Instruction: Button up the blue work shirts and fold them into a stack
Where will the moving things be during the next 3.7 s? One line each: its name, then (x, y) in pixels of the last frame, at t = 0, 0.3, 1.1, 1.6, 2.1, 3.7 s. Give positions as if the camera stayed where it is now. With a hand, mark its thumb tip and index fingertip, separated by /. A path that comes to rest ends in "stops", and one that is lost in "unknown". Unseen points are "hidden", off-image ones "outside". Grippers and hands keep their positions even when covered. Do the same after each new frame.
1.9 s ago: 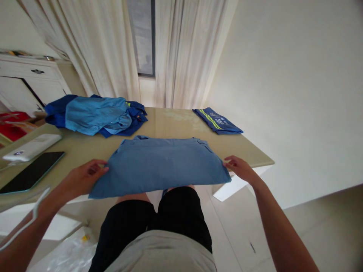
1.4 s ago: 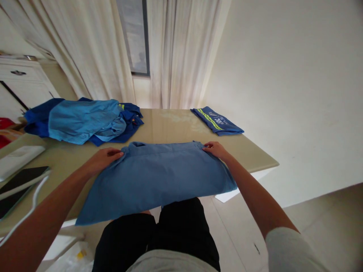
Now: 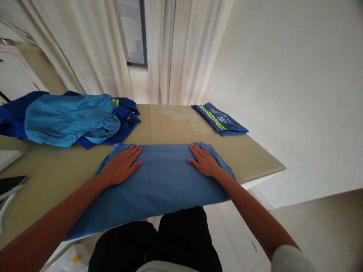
folded light blue work shirt: (159, 181) (163, 175) (160, 180) (161, 183) (159, 183) (229, 118)
left hand: (141, 162)/(142, 149) (162, 178)/(165, 162) (117, 186)/(121, 168) (144, 154)/(143, 144) (123, 139)/(125, 135) (227, 143)/(225, 139)
right hand: (187, 160)/(188, 146) (166, 185)/(167, 161) (209, 180)/(211, 164) (174, 155)/(177, 144) (200, 140)/(195, 141) (218, 99)/(219, 89)

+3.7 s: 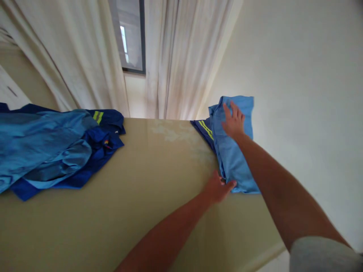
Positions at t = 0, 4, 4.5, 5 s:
folded light blue work shirt: (237, 147) (232, 154) stops
light blue work shirt with yellow chest stripe: (40, 147) (189, 212) (179, 188) (154, 200)
left hand: (234, 183)/(231, 173) (145, 269)/(153, 246) (128, 226)/(146, 200) (154, 153)/(161, 145)

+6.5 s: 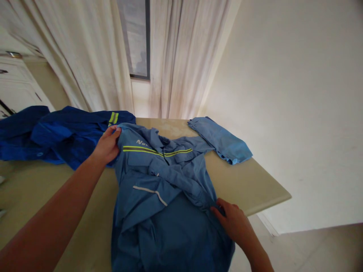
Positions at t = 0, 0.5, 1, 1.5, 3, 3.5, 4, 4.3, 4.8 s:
light blue work shirt with yellow chest stripe: (169, 196) (165, 199) (157, 197) (149, 188) (162, 190) (163, 199) (161, 198) (161, 200) (162, 189)
right hand: (213, 205)/(214, 208) (188, 156)/(189, 151) (190, 155)/(193, 148) (194, 151)/(197, 147) (231, 216)/(231, 212) (239, 215)/(244, 220) (246, 251)/(239, 248) (205, 191)/(201, 179) (178, 161)/(179, 150)

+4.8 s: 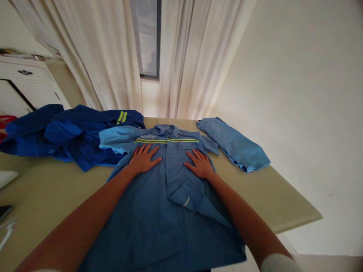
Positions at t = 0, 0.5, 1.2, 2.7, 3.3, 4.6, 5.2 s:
left hand: (161, 158)/(158, 147) (155, 162)/(156, 153) (165, 152)/(164, 155) (167, 150)/(168, 150) (166, 149)/(168, 149) (172, 165)/(169, 172) (171, 163)/(168, 171)
right hand: (185, 163)/(187, 152) (187, 165)/(183, 154) (169, 155)/(170, 156) (170, 153)/(168, 153) (169, 154)/(169, 155) (171, 171)/(172, 173) (170, 172)/(173, 172)

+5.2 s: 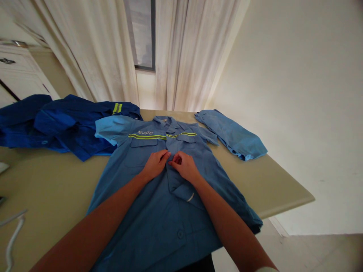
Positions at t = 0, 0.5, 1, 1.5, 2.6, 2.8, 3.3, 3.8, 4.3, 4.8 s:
light blue work shirt with yellow chest stripe: (167, 184) (167, 185) (168, 187) (166, 187) (166, 190) (168, 190) (168, 192) (166, 188) (169, 183) (168, 186)
left hand: (170, 153)/(167, 162) (174, 158)/(173, 160) (173, 157)/(170, 164) (175, 170)/(171, 178) (173, 170)/(177, 163) (169, 172)/(171, 164) (171, 180)/(173, 165) (169, 176)/(172, 168) (170, 152)/(171, 152) (167, 152)/(171, 149)
right hand: (169, 163)/(173, 162) (177, 165)/(176, 164) (171, 195)/(172, 190) (174, 187)/(174, 189) (177, 183)/(182, 181) (213, 166)/(210, 168) (192, 159)/(197, 164) (169, 154)/(172, 146) (179, 144)/(177, 146) (170, 151)/(172, 148)

